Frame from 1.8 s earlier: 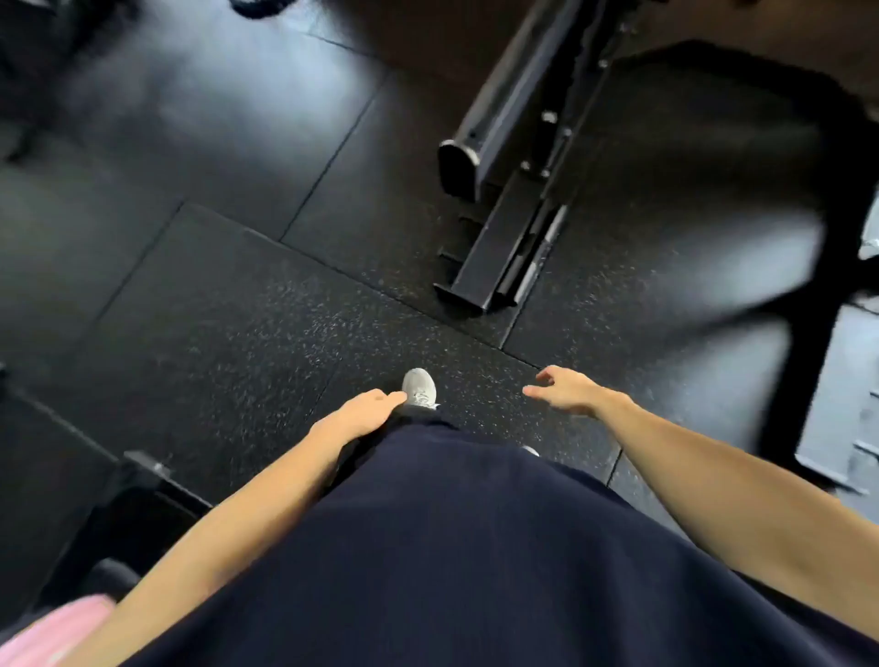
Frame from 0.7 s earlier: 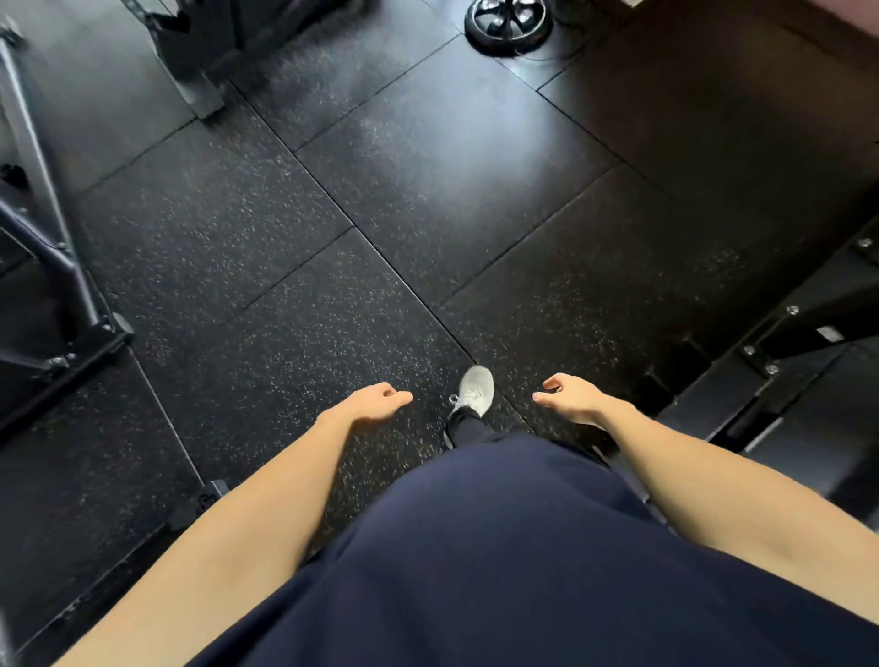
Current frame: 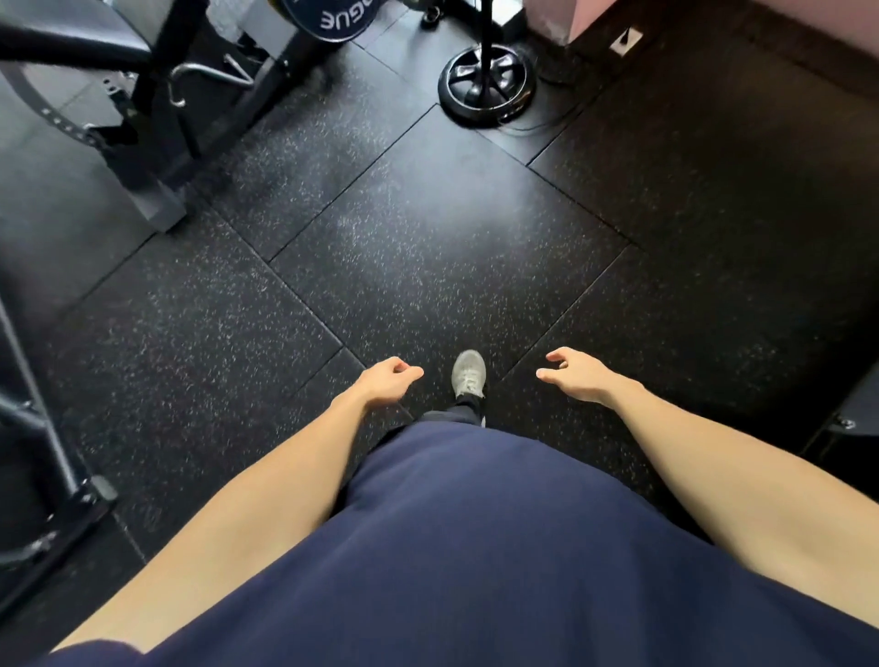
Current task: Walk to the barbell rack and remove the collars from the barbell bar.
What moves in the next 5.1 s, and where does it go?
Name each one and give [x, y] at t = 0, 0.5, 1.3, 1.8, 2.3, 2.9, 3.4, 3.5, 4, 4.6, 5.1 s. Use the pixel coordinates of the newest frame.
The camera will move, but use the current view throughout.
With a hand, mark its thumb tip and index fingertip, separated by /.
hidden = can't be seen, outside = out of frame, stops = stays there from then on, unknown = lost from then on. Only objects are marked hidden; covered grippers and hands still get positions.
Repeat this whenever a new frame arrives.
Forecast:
left hand: [421, 369]/[411, 376] [469, 137]/[458, 153] outside [734, 22]/[747, 44] [872, 25]/outside outside unknown
right hand: [537, 371]/[548, 358] [566, 169]/[578, 172] [718, 47]/[735, 79] [724, 83]/[722, 135] [791, 98]/[792, 160] outside unknown

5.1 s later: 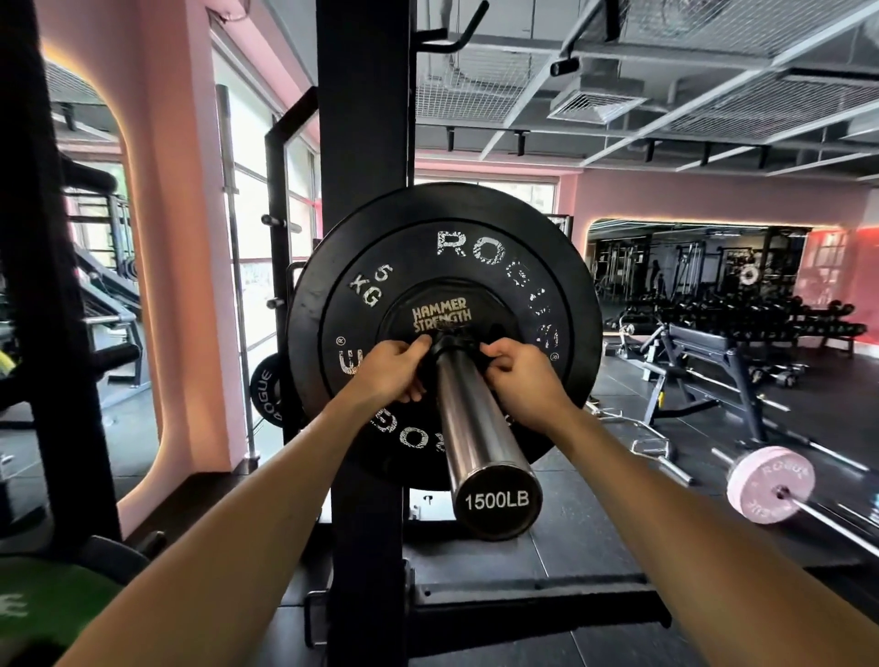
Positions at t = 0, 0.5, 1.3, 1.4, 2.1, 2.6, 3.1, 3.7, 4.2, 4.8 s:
black barbell collar: [453, 347] [455, 345] [454, 346] [454, 345] [454, 348] [455, 352] [473, 400] [558, 607] [816, 589] [769, 506]
left hand: [427, 336]/[425, 369] [432, 328]/[427, 357] [444, 313]/[439, 342] [454, 317]/[441, 344] [440, 334]/[438, 345] [437, 344]/[435, 360] [448, 377]/[453, 404] [537, 535]/[558, 563] [868, 634]/[744, 541] [783, 559]/[726, 466]
right hand: [492, 372]/[473, 353] [494, 382]/[475, 361] [449, 319]/[477, 354] [456, 320]/[477, 339] [501, 321]/[489, 357] [497, 342]/[498, 369] [529, 385]/[528, 410] [645, 510]/[665, 561] outside/[853, 528] [801, 484]/[796, 489]

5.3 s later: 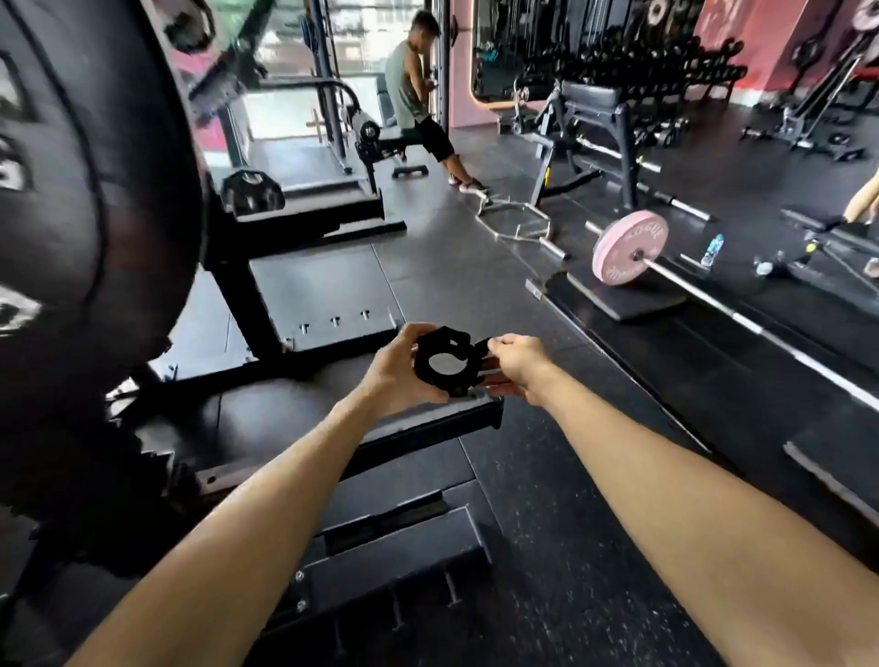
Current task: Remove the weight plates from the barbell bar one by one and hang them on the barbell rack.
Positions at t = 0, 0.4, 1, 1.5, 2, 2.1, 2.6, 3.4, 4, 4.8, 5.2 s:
black barbell collar: [448, 362] [441, 392] [441, 393] stops
left hand: [446, 404]/[434, 339] [437, 422]/[434, 374] [441, 423]/[431, 370] [445, 440]/[425, 382] [395, 637]/[335, 522] outside/[248, 558] unknown
right hand: [491, 344]/[483, 348] [473, 386]/[463, 386] [460, 387]/[479, 378] [463, 412]/[474, 380] [438, 625]/[455, 497] outside/[408, 524] unknown

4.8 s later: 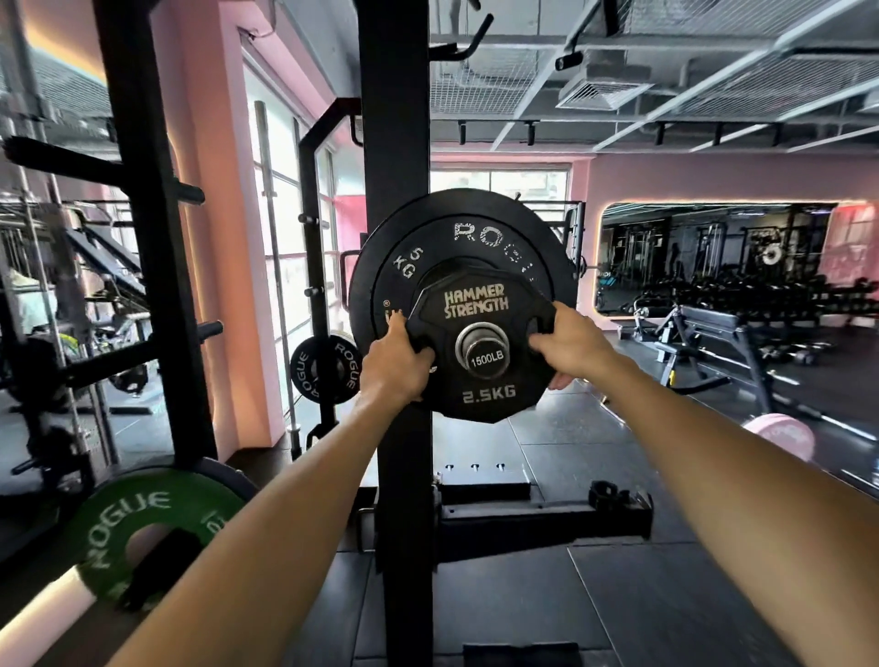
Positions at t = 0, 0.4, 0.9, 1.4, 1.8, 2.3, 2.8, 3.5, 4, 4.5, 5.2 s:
small black 2.5 kg Hammer Strength plate: [481, 345] [482, 377] [252, 429] outside outside outside outside [12, 170] [67, 163] [125, 179] [125, 178]
left hand: [428, 351]/[409, 327] [408, 381]/[392, 351] [64, 440]/[33, 394] outside outside outside outside outside [36, 150]/[30, 145] [99, 168]/[87, 163] [98, 230]/[98, 223]
right hand: [534, 340]/[534, 326] [551, 376]/[554, 356] [367, 409]/[392, 385] outside outside outside [37, 306]/[41, 312] [70, 174]/[88, 186] [121, 171]/[119, 175] [161, 183]/[164, 183] [156, 235]/[188, 239]

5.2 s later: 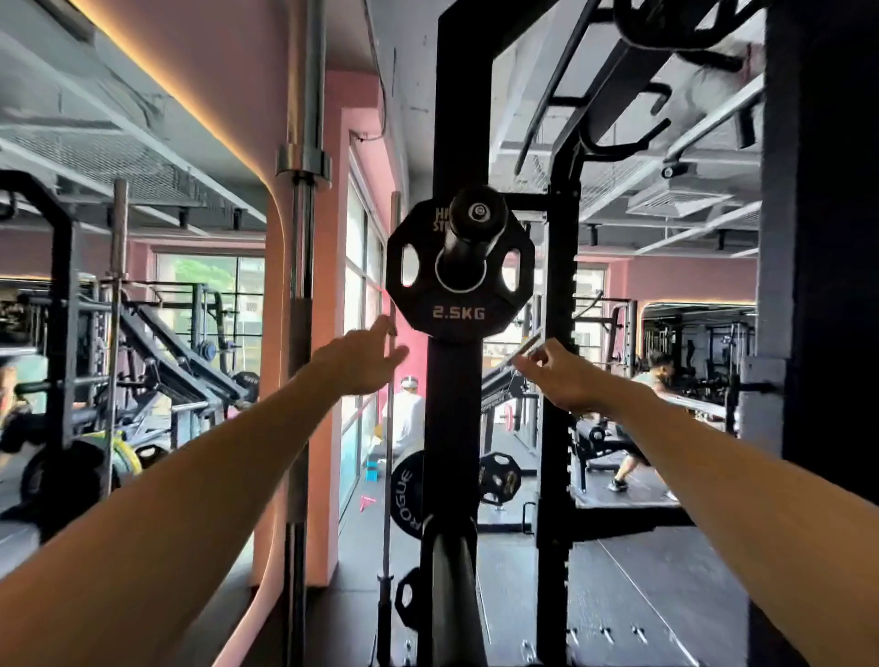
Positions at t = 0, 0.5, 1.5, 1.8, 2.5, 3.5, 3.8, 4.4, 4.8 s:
left hand: [411, 346]/[393, 332] [561, 497]/[477, 417] unknown
right hand: [514, 359]/[532, 362] [684, 488]/[669, 425] unknown

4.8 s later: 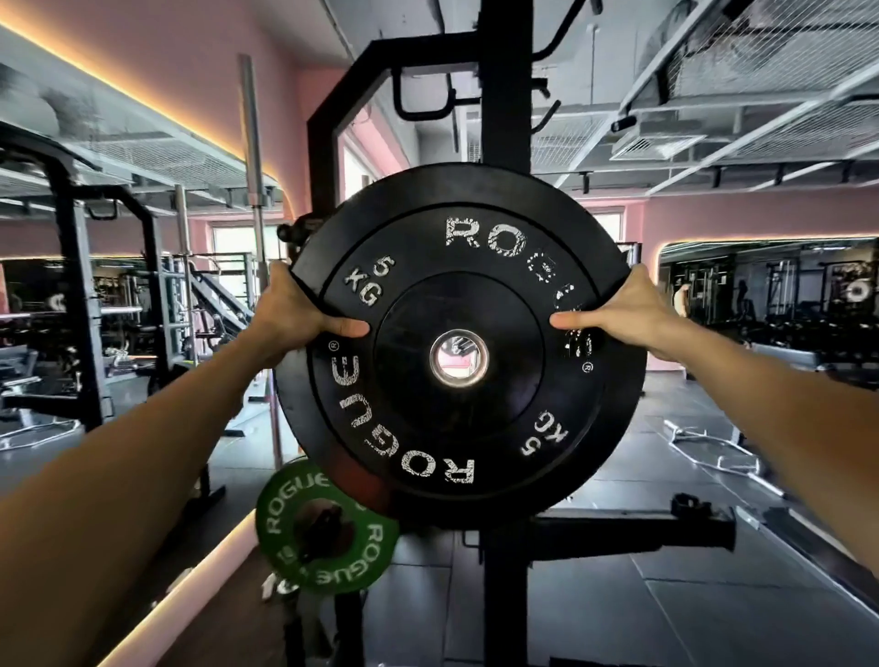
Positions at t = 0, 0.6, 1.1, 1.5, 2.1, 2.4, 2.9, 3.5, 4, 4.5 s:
large black 5 kg Rogue plate: [459, 353] [271, 372] [263, 366] [282, 373] [313, 369] [327, 361] stops
left hand: [371, 326]/[303, 280] [170, 346]/[143, 303] [191, 343]/[168, 310] [223, 355]/[214, 334] [273, 357]/[254, 336] [290, 353]/[270, 333] [295, 353]/[270, 330] [284, 347]/[279, 333] [270, 347]/[265, 331] [285, 375]/[279, 349]
right hand: [548, 322]/[587, 285] [338, 342]/[408, 309] [303, 343]/[364, 318] [311, 352]/[361, 334] [344, 356]/[385, 341] [356, 351]/[395, 336] [362, 352]/[400, 335] [348, 351]/[368, 332] [333, 351]/[357, 324] [368, 381]/[396, 340]

